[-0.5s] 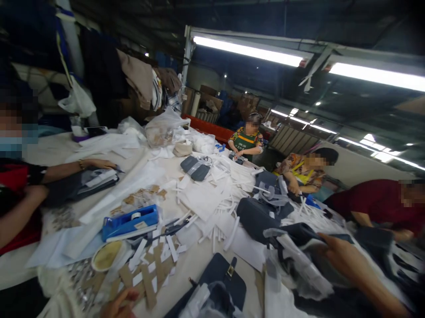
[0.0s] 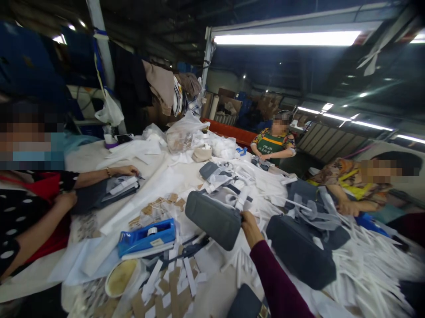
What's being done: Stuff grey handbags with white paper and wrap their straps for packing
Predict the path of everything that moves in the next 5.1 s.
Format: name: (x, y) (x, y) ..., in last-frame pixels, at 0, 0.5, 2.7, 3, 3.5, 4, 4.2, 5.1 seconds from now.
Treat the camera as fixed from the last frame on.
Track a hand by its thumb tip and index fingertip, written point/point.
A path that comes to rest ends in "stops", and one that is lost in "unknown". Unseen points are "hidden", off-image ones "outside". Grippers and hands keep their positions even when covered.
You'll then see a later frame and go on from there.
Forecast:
grey handbag with open flap: (246, 306) (246, 306) (246, 306) outside outside outside outside outside
grey handbag with wrapped straps: (265, 250) (207, 211) stops

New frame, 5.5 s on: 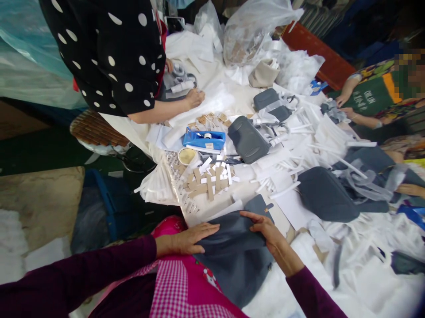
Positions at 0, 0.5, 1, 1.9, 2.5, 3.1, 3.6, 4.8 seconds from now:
grey handbag with open flap: (238, 252) (240, 255) (240, 256) (241, 252) (242, 245) (254, 251) (268, 253) (259, 243)
right hand: (254, 231)/(241, 213) (231, 244)/(222, 229) (219, 245)/(221, 236) (237, 226)/(237, 220) (246, 217)/(247, 205) (258, 278)/(280, 278) (264, 279)/(288, 273) (250, 276)/(251, 269)

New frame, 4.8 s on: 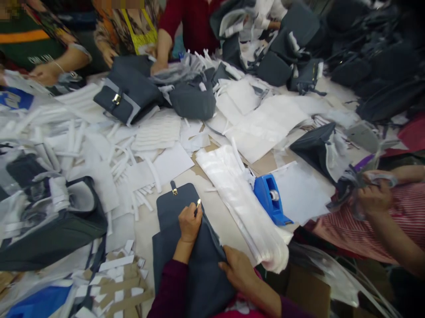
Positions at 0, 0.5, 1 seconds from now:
grey handbag with open flap: (189, 261) (173, 214) (191, 260)
left hand: (200, 209)/(199, 218) (209, 209)/(211, 214) (223, 228)/(216, 235)

